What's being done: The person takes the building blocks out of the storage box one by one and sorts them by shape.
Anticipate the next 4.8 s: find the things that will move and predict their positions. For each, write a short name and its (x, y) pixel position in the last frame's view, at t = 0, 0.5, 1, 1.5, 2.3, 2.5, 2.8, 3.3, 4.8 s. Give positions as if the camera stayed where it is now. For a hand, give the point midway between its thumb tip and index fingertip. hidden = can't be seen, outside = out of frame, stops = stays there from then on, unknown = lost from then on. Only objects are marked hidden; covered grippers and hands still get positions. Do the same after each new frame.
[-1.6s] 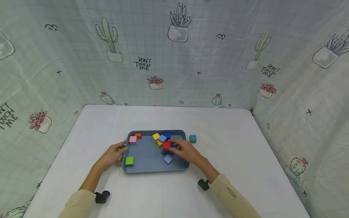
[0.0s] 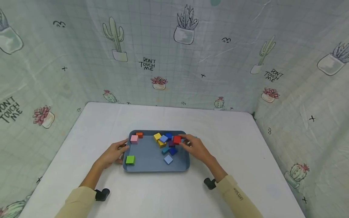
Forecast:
red cube: (177, 140) (181, 138) (189, 134) (195, 134) (202, 136) (203, 137) (203, 139) stops
right hand: (178, 141) (183, 138) (191, 135) (196, 134) (203, 136) (204, 136) (204, 138) (203, 141) (200, 134)

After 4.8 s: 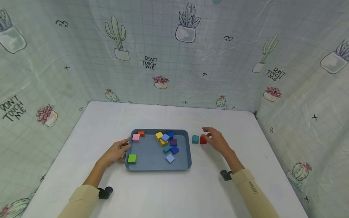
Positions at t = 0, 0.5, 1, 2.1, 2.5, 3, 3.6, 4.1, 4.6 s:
right hand: (201, 132) (191, 132) (184, 134) (174, 137) stops

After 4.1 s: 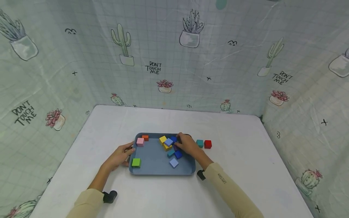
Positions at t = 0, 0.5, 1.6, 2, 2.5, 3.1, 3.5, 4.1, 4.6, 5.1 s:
dark blue cube: (174, 139) (176, 139) (178, 138) (177, 140) (178, 143) (180, 144) (183, 143) (186, 142) (189, 141) (191, 142)
right hand: (174, 142) (176, 140) (178, 140) (178, 142) (179, 145) (181, 145) (184, 145) (188, 143) (190, 143) (192, 143)

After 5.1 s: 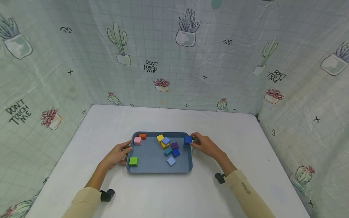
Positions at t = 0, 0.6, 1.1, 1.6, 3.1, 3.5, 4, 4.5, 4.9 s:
dark blue cube: (188, 140) (194, 137) (198, 139) (202, 139) (213, 139) stops
right hand: (189, 141) (195, 139) (199, 140) (203, 139) (214, 139) (214, 140) (214, 141) (215, 140) (215, 134)

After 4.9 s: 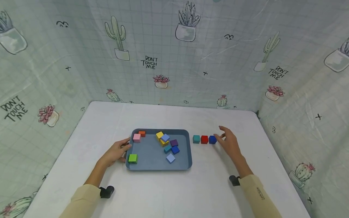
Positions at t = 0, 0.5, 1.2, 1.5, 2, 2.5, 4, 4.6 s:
right hand: (216, 131) (202, 131) (190, 133) (188, 135) (187, 136) (186, 137) (175, 140) (170, 139)

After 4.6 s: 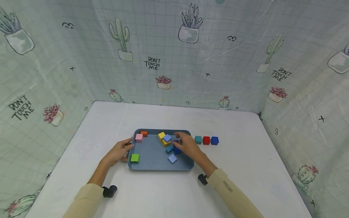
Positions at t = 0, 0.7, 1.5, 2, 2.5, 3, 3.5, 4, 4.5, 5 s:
yellow cube: (166, 143) (166, 143) (166, 143) (166, 142) (166, 142) (166, 143) (167, 141) (170, 139) (171, 139) (174, 141)
right hand: (172, 139) (169, 139) (169, 138) (166, 142) (166, 143) (166, 144) (168, 142) (170, 140) (172, 140) (175, 141)

